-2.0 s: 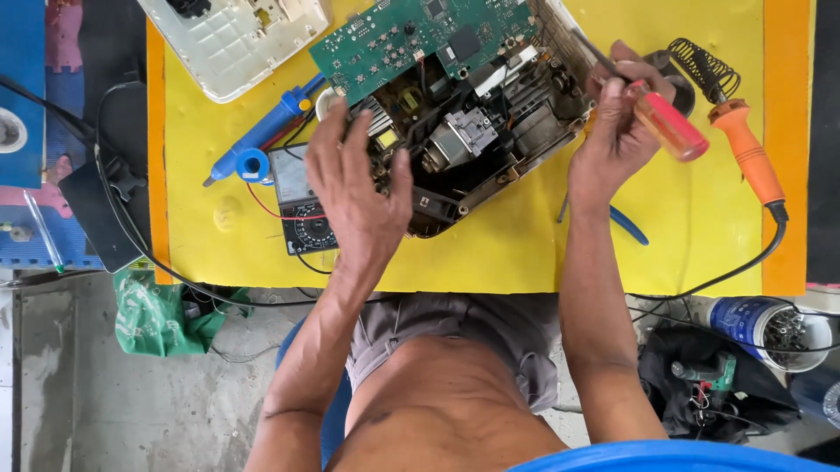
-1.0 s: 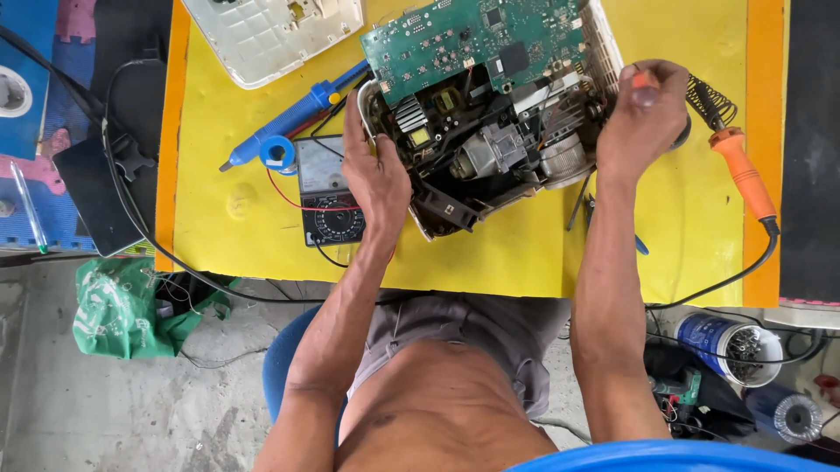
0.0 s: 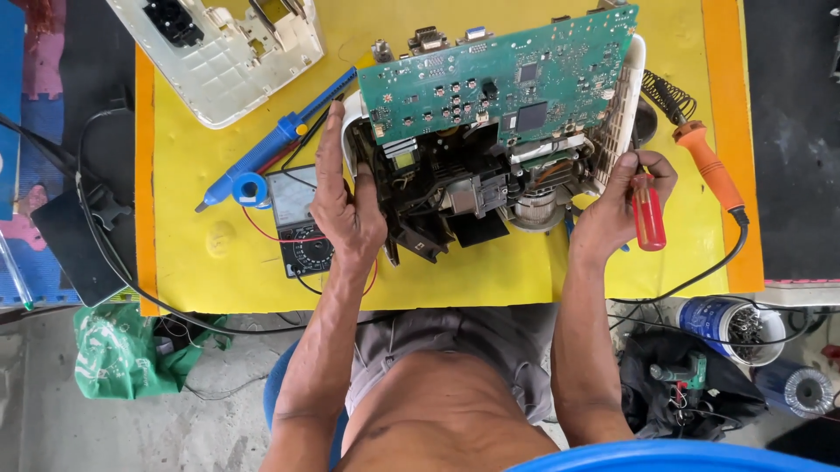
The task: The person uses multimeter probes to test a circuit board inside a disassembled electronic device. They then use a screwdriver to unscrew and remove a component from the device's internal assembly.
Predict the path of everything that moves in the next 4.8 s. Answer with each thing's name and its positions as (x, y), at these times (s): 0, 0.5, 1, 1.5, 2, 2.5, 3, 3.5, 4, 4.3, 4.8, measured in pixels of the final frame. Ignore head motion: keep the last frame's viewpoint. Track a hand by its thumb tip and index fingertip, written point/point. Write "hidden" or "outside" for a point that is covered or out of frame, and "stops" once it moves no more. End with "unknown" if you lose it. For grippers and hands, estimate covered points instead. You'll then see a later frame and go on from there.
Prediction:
red-handled screwdriver: (643, 187) (632, 186) (630, 181) (624, 154) stops
green circuit board: (496, 81) (493, 85) (487, 84) (482, 78) (482, 77) (487, 78) (486, 73) stops
left hand: (361, 163)/(333, 120) (359, 167)/(332, 125) (354, 165)/(330, 129) (353, 165)/(327, 130) (357, 166)/(324, 125) (465, 212)/(449, 180) stops
right hand: (632, 156)/(640, 161) (623, 158)/(634, 161) (616, 155)/(627, 156) (607, 130)/(616, 129) (612, 132)/(616, 140) stops

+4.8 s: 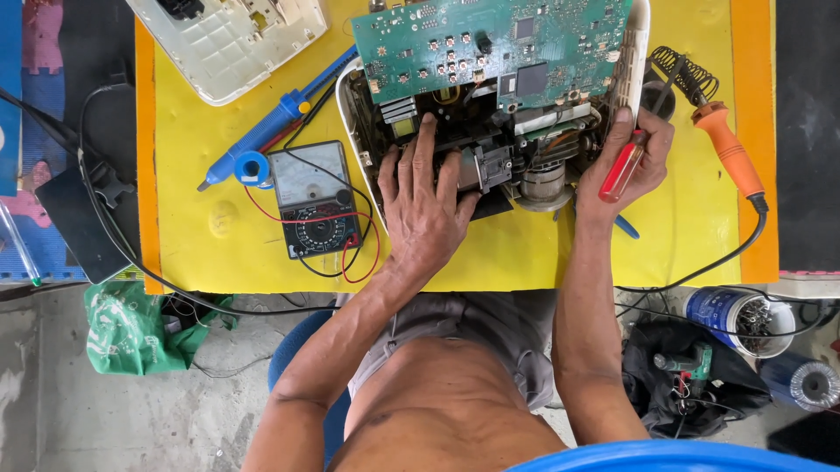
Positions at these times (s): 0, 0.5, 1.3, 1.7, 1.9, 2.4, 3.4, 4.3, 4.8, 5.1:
open white projector chassis: (493, 115) (491, 112) (475, 104) (474, 103) (474, 103) (476, 103) (471, 106) (462, 112) stops
red-handled screwdriver: (637, 138) (637, 134) (621, 85) (627, 161) (609, 199) (591, 175) (571, 192) stops
green circuit board: (491, 45) (485, 41) (462, 21) stops
left hand: (474, 194)/(453, 156) (472, 192)/(452, 152) (468, 157)/(439, 115) (468, 160)/(437, 114) (467, 161)/(438, 116) (470, 161)/(444, 118) (464, 159)/(436, 117) (469, 128)/(435, 110) (535, 11)/outside outside
right hand: (626, 115)/(630, 123) (625, 109)/(628, 118) (596, 69)/(603, 81) (604, 131)/(618, 113) (589, 178)/(592, 184) (576, 184)/(583, 171) (562, 178)/(558, 152) (556, 85)/(556, 79) (569, 80)/(568, 76) (604, 85)/(589, 78)

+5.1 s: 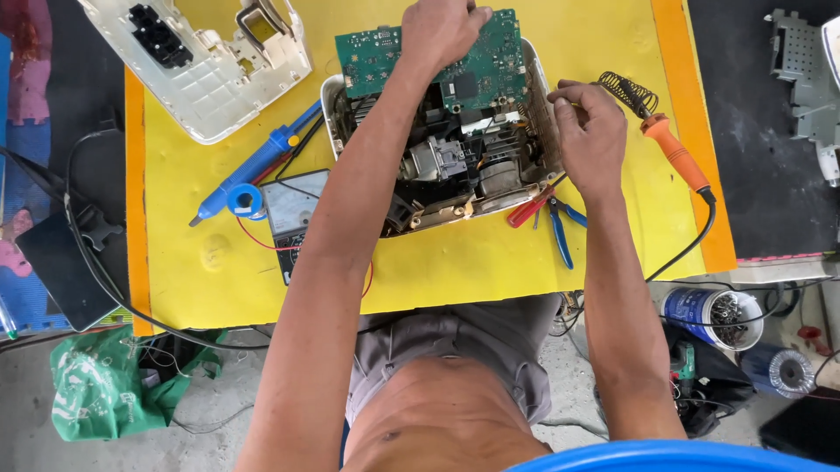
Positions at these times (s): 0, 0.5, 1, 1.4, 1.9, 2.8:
left hand: (486, 12)/(472, 26) (498, 3)/(485, 10) (494, 8)/(480, 16) (506, 14)/(488, 17) stops
right hand: (564, 105)/(550, 100) (554, 111)/(549, 104) (520, 109)/(517, 122) (518, 108)/(520, 126) (519, 107)/(518, 125) (535, 118)/(535, 115)

